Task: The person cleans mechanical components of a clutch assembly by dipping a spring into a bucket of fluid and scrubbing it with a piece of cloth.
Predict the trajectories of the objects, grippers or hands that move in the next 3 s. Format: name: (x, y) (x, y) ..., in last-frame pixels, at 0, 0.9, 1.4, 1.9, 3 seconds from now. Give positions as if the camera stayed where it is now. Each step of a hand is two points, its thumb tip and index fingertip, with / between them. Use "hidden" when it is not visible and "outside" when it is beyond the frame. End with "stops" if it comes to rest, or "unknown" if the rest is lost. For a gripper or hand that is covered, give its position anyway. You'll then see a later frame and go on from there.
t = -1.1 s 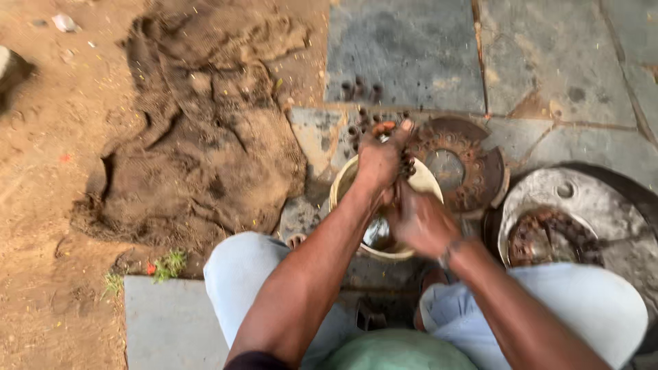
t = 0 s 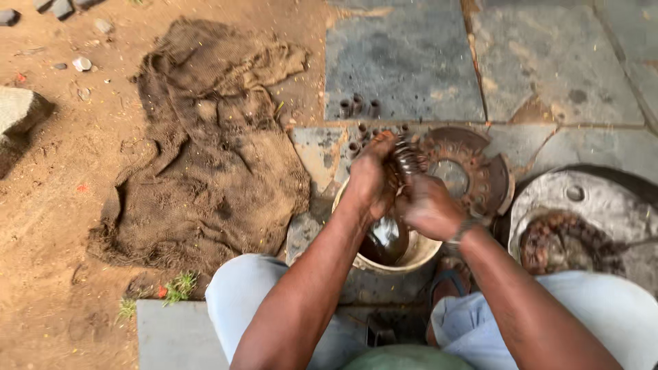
left hand: (392, 138)/(397, 135) (411, 132)/(403, 130) (407, 134)/(410, 126) (404, 137)/(399, 138) (402, 123)/(407, 126)
right hand: (399, 204)/(401, 194) (399, 224)/(403, 194) (388, 212)/(389, 207) (392, 223)/(398, 198) (392, 218)/(387, 200)

